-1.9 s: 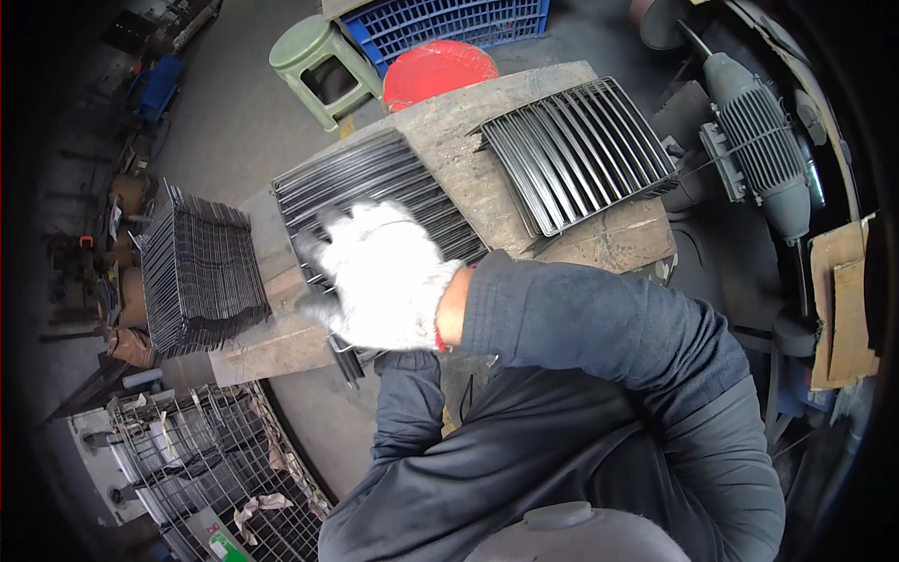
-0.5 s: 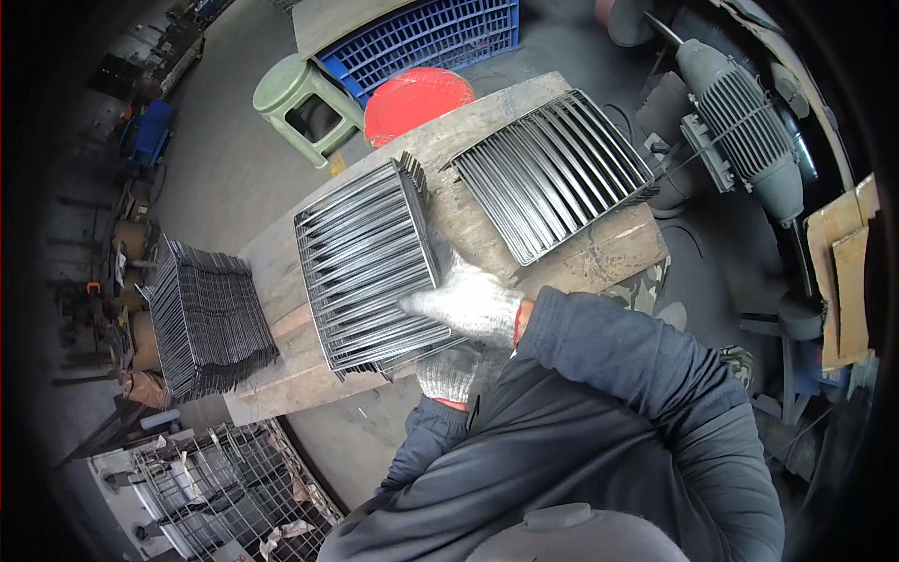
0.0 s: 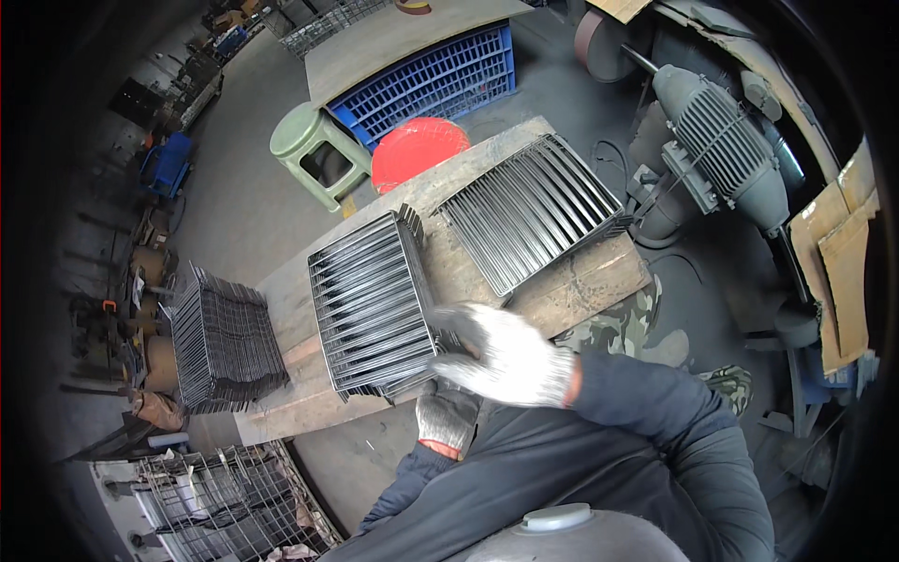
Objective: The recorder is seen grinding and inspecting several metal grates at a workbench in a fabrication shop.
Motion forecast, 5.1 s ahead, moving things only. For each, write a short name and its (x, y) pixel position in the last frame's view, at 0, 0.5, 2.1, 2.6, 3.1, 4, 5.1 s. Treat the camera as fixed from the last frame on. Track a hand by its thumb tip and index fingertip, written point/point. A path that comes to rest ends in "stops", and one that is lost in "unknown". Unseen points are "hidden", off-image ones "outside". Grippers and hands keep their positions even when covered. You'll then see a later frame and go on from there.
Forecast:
metal wire grate: (531, 214) (532, 213) (768, 300) (789, 410) (751, 409) (746, 384) (737, 343)
left hand: (469, 379)/(472, 365) (501, 395)/(520, 385) (755, 259)/(737, 261) (739, 444)/(778, 377) (741, 395)/(743, 399) (745, 353)/(741, 347) (728, 311)/(723, 304)
right hand: (443, 361)/(440, 305) (581, 262)/(565, 241) (784, 365)/(781, 351) (752, 461)/(770, 445) (720, 438)/(744, 419) (756, 410)/(754, 406) (760, 370)/(755, 373)

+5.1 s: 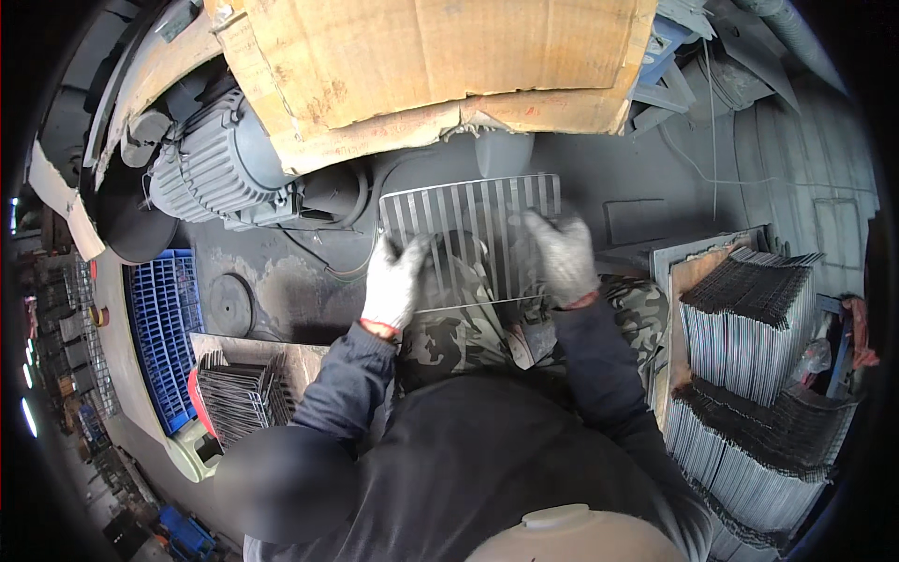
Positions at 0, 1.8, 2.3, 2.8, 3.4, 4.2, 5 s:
metal wire grate: (472, 242) (535, 244) (604, 260) (589, 290) (539, 265) (542, 240) (467, 242)
left hand: (423, 238)/(417, 231) (493, 223)/(492, 220) (541, 243)/(538, 237) (559, 298)/(548, 261) (489, 253)/(476, 256) (501, 220)/(489, 218) (425, 227)/(420, 230)
right hand: (535, 214)/(535, 221) (608, 227)/(595, 214) (674, 265)/(672, 239) (589, 330)/(605, 285) (615, 251)/(622, 227) (605, 212)/(600, 209) (527, 218)/(526, 221)

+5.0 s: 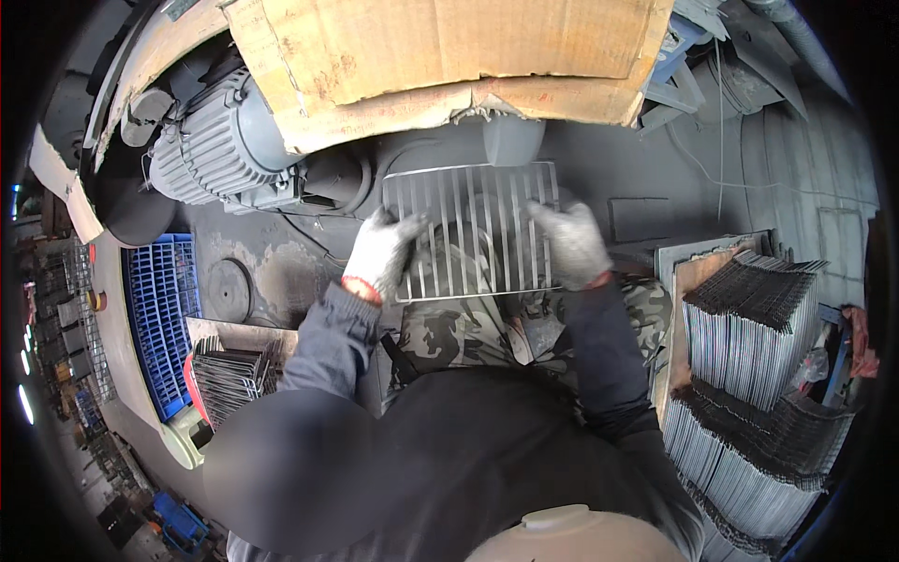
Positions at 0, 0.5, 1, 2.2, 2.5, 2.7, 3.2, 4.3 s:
metal wire grate: (473, 230) (449, 227) (437, 233) (484, 244) (546, 216) (494, 214) (623, 251) (763, 298)
left hand: (431, 213)/(425, 217) (389, 209)/(400, 211) (396, 223)/(403, 222) (434, 243)/(424, 239) (492, 205)/(483, 200) (454, 209)/(444, 201) (388, 256)/(386, 229) unknown
right hand: (534, 209)/(534, 212) (533, 199)/(505, 205) (522, 207)/(504, 205) (550, 233)/(553, 223) (595, 207)/(595, 196) (548, 194)/(550, 193) (740, 309)/(751, 287) (787, 334)/(801, 332)

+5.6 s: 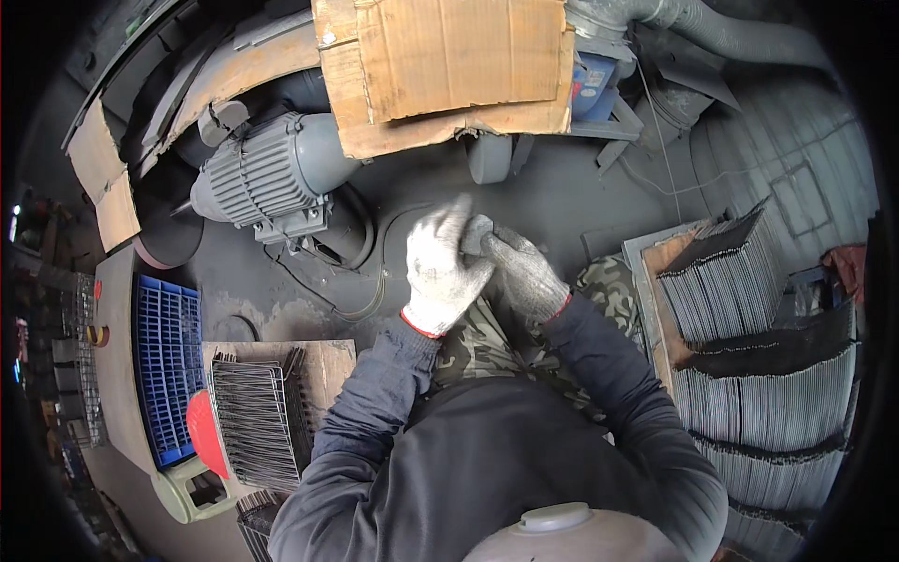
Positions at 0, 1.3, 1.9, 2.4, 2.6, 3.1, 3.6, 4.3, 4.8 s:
small gray dressing stone: (478, 235) (479, 201) stops
left hand: (480, 251)/(469, 203) (480, 222)/(467, 203) (478, 218)/(467, 210) (478, 217)/(466, 210) (476, 215)/(466, 205) (472, 221)/(466, 205) (472, 220)/(467, 206) (471, 217)/(466, 205) (480, 217)/(468, 210)
right hand: (486, 237)/(466, 227) (468, 206)/(461, 203) (465, 207)/(460, 204) (464, 209)/(460, 207) (463, 207)/(462, 207) (462, 206)/(465, 206) (461, 206)/(466, 205) (470, 201)/(466, 202) (474, 203)/(469, 203)

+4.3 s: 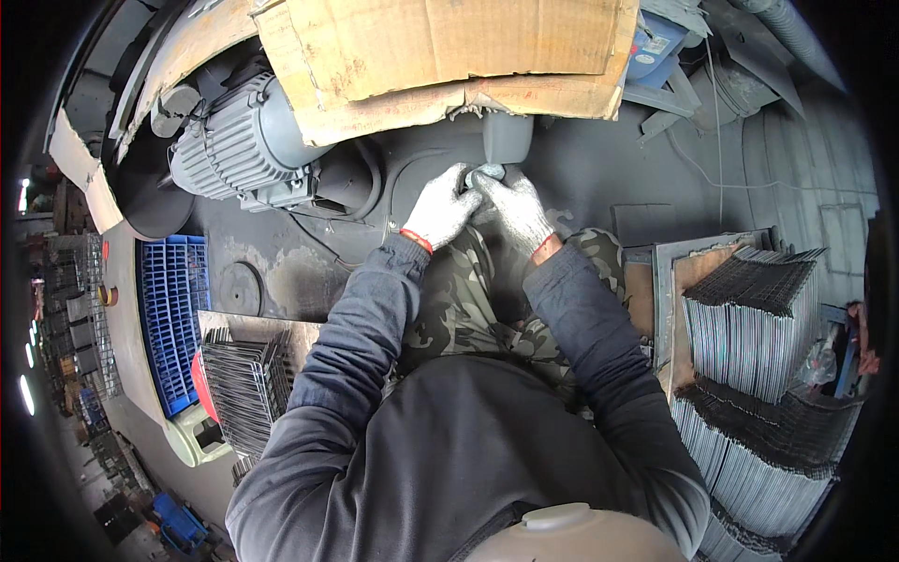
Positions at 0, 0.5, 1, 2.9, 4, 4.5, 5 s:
small gray dressing stone: (486, 174) (492, 175) (498, 174) (507, 173) (504, 175) (506, 173) (512, 172)
left hand: (481, 193)/(477, 174) (491, 195)/(479, 182) (500, 197)/(486, 190) (505, 196)/(494, 188) (503, 199)/(490, 183) (506, 199)/(494, 180) (514, 197)/(502, 183)
right hand: (480, 174)/(476, 172) (486, 177)/(481, 174) (491, 181)/(486, 177) (499, 178)/(495, 176) (498, 182)/(493, 176) (501, 182)/(496, 177) (506, 180)/(505, 174)

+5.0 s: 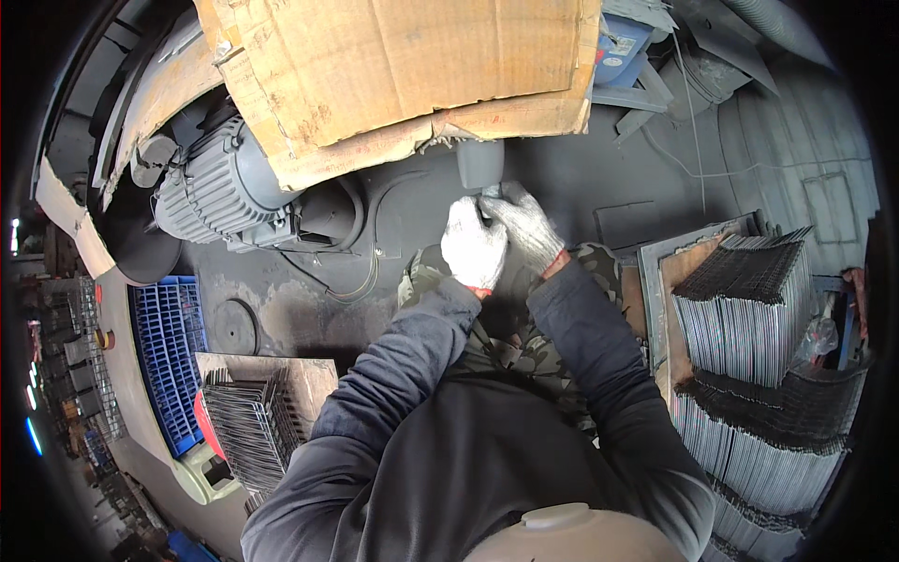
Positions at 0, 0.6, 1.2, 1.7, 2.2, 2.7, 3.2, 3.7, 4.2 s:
small gray dressing stone: (490, 192) (493, 194) (497, 205) (492, 195) (488, 196) (482, 197) (477, 198) (472, 195) (465, 197)
left hand: (494, 217)/(481, 205) (502, 213)/(487, 209) (500, 225)/(485, 208) (490, 214)/(486, 198) (487, 214)/(481, 196) (483, 214)/(478, 196) (475, 218)/(467, 197) (473, 211)/(465, 193) (462, 215)/(458, 196)
right hand: (485, 201)/(483, 195) (491, 198)/(488, 193) (493, 207)/(491, 202) (483, 199)/(483, 196) (480, 200)/(482, 196) (478, 203)/(479, 197) (470, 202)/(471, 196) (469, 201)/(472, 196) (461, 201)/(458, 196)

